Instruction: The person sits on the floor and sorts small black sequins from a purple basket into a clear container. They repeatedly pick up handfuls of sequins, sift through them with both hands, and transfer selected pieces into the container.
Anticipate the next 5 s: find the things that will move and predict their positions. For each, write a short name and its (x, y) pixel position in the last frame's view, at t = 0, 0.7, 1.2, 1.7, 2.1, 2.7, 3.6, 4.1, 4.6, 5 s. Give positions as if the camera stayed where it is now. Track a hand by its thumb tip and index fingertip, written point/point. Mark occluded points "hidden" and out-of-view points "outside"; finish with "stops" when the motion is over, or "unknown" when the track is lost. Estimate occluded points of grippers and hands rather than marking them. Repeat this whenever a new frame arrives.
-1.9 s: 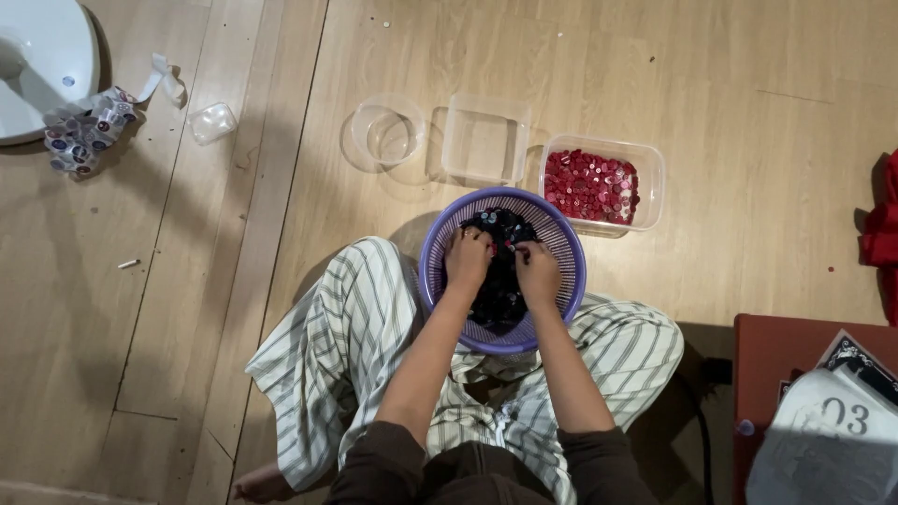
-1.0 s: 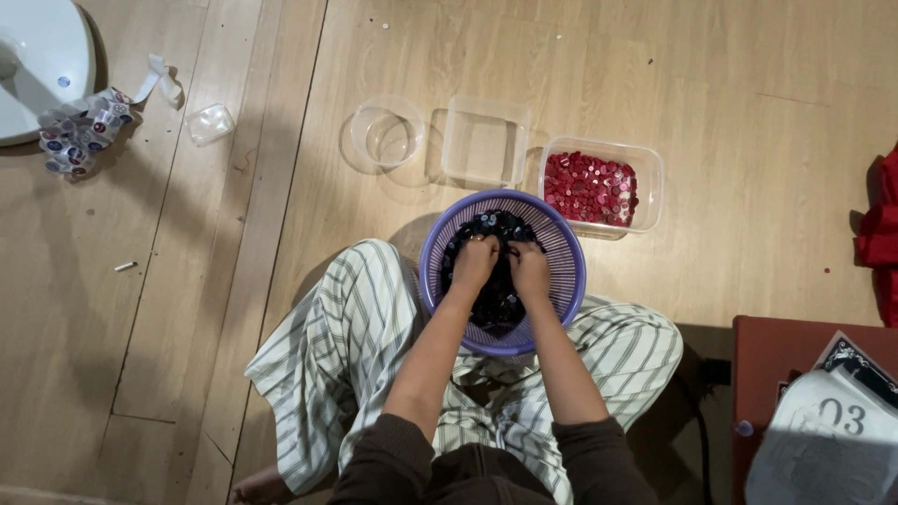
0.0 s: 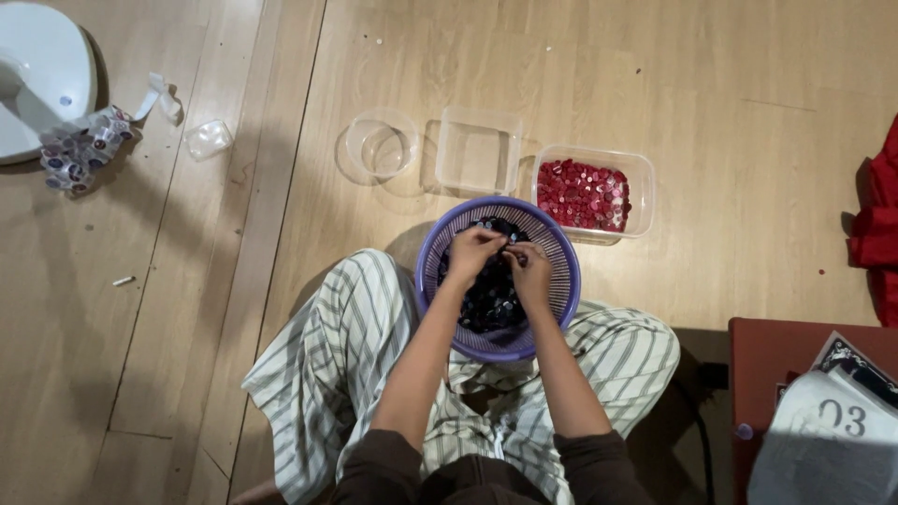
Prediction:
left hand: (506, 239)/(500, 231) (508, 237)/(504, 219) (490, 261)/(493, 257) (492, 267)/(496, 259) (504, 258)/(502, 252) (495, 259)/(502, 249) (503, 267)/(505, 261) (493, 260)/(493, 255) (569, 211)/(563, 187) (481, 237)/(481, 229)
right hand: (505, 250)/(508, 246) (513, 259)/(512, 251) (585, 208)/(603, 191) (514, 261)/(508, 251) (510, 263)/(512, 254) (509, 264)/(513, 251) (506, 268)/(515, 260) (511, 266)/(514, 261) (514, 265)/(517, 262) (590, 206)/(598, 196)

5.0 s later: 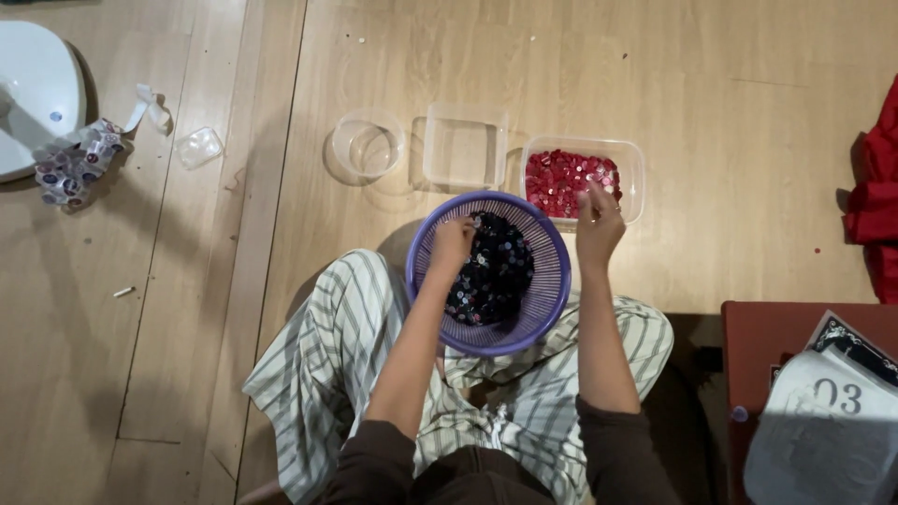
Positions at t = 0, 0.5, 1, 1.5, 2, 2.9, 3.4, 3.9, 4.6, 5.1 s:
left hand: (473, 229)/(473, 221) (470, 309)/(467, 302) (469, 300)/(464, 248) (486, 301)/(474, 263) (469, 235)/(471, 232) (471, 265)/(477, 265) (471, 262)/(472, 263) (485, 254)/(483, 246) (496, 261)/(495, 250) (490, 266)/(491, 260)
right hand: (579, 192)/(586, 182) (484, 296)/(488, 293) (497, 297)/(502, 287) (481, 307)/(477, 281) (518, 240)/(524, 224) (497, 271)/(492, 265) (492, 271)/(487, 266) (499, 257)/(501, 243) (499, 259)/(500, 242) (494, 266)/(493, 253)

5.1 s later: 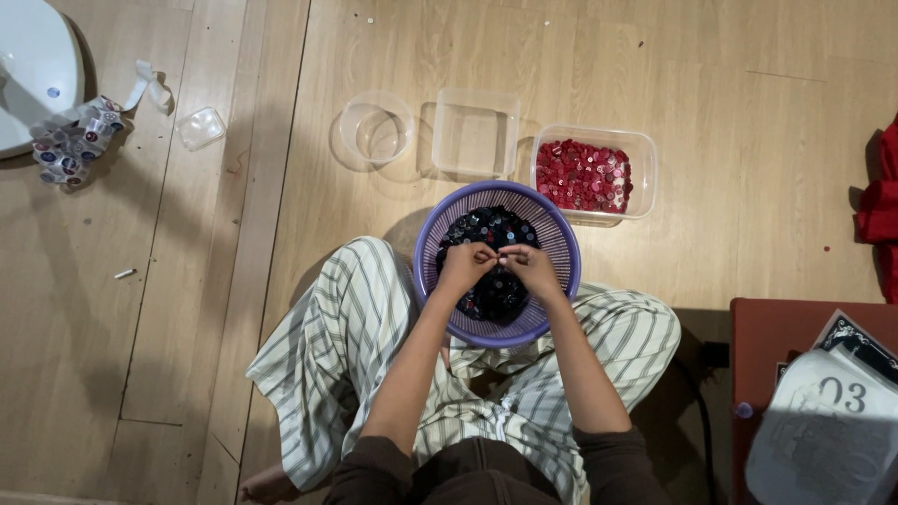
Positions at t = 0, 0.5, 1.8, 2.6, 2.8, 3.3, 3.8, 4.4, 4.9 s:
left hand: (495, 260)/(497, 254) (491, 243)/(492, 239) (491, 247)/(492, 236) (489, 242)/(490, 237) (487, 238)/(488, 235) (513, 216)/(503, 211) (505, 218)/(505, 218) (481, 248)/(487, 249) (479, 241)/(479, 235)
right hand: (499, 261)/(499, 247) (506, 233)/(509, 225) (586, 183)/(601, 170) (528, 245)/(525, 244) (518, 246)/(513, 239) (516, 245)/(516, 224) (512, 248)/(515, 227) (517, 258)/(507, 241) (498, 258)/(496, 243)

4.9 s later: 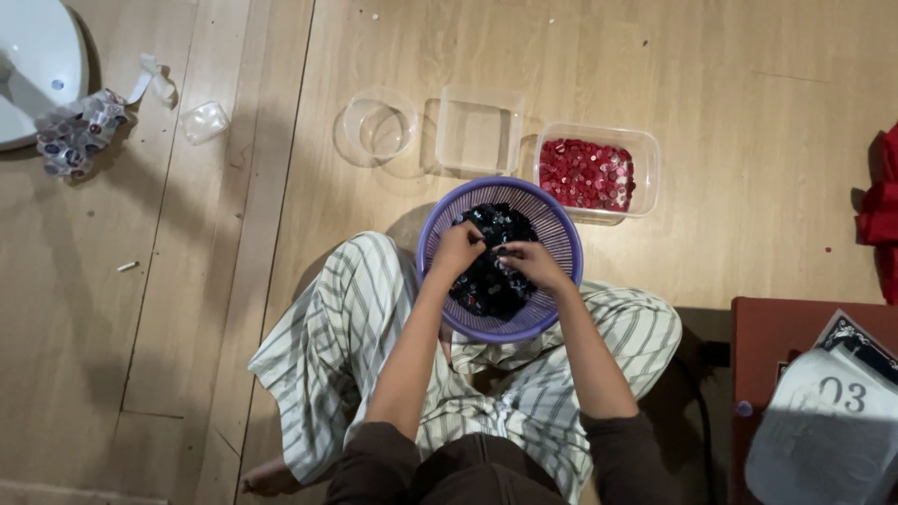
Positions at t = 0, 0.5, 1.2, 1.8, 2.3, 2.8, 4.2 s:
left hand: (481, 243)/(481, 237) (501, 256)/(505, 246) (548, 211)/(540, 201) (491, 241)/(487, 222) (480, 296)/(493, 263) (488, 319)/(483, 286) (479, 249)/(476, 229)
right hand: (500, 260)/(498, 245) (507, 255)/(510, 230) (506, 258)/(509, 249) (562, 221)/(559, 207) (506, 287)/(514, 256) (493, 308)/(491, 273) (515, 253)/(516, 241)

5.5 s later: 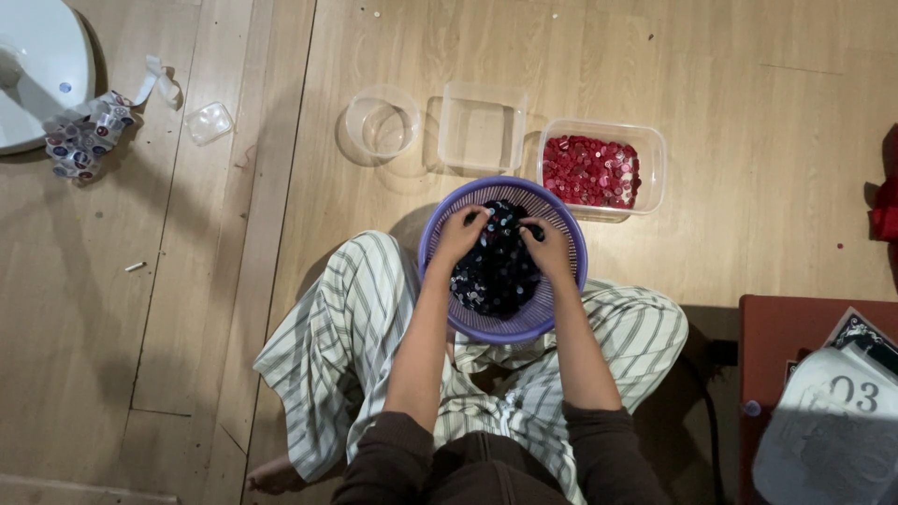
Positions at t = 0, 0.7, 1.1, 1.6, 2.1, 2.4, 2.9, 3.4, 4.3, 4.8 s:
left hand: (489, 210)/(491, 209) (490, 240)/(485, 240) (491, 231)/(488, 239) (500, 221)/(502, 214) (495, 221)/(497, 215) (491, 217)/(495, 213) (490, 215)/(493, 211) (549, 180)/(543, 173) (477, 233)/(479, 231) (472, 242)/(473, 241)
right hand: (520, 226)/(521, 216) (509, 241)/(510, 233) (508, 249)/(505, 237) (513, 230)/(511, 216) (515, 234)/(513, 227) (511, 242)/(506, 243) (508, 242)/(507, 247) (509, 240)/(507, 236) (549, 213)/(545, 219) (521, 214)/(524, 210)

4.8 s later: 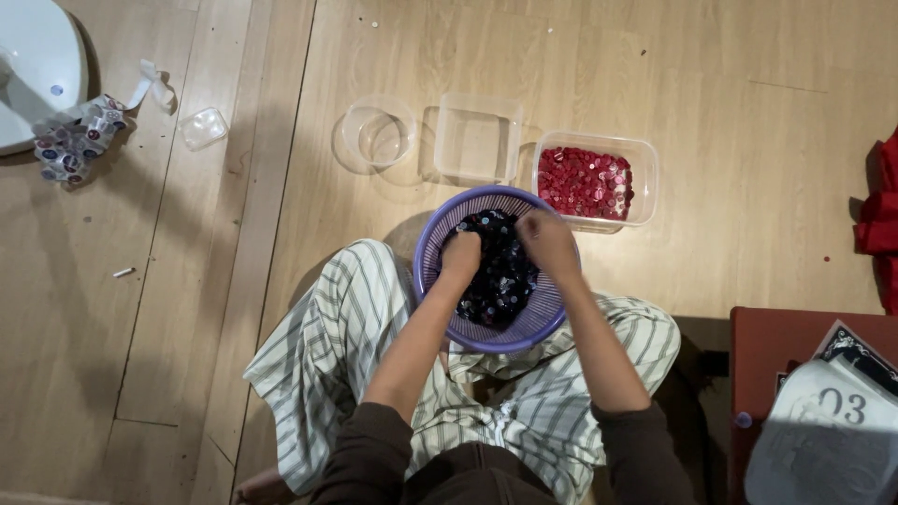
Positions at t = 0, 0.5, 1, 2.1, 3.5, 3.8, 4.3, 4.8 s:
left hand: (470, 250)/(471, 250) (478, 261)/(476, 258) (491, 240)/(493, 238) (486, 235)/(488, 229) (467, 233)/(468, 237) (468, 278)/(472, 276) (461, 262)/(464, 268) (475, 261)/(475, 256)
right hand: (520, 223)/(522, 220) (504, 270)/(502, 270) (505, 256)/(503, 236) (485, 268)/(480, 270) (561, 215)/(561, 200) (568, 201)/(572, 185) (483, 283)/(482, 278) (494, 274)/(491, 269)

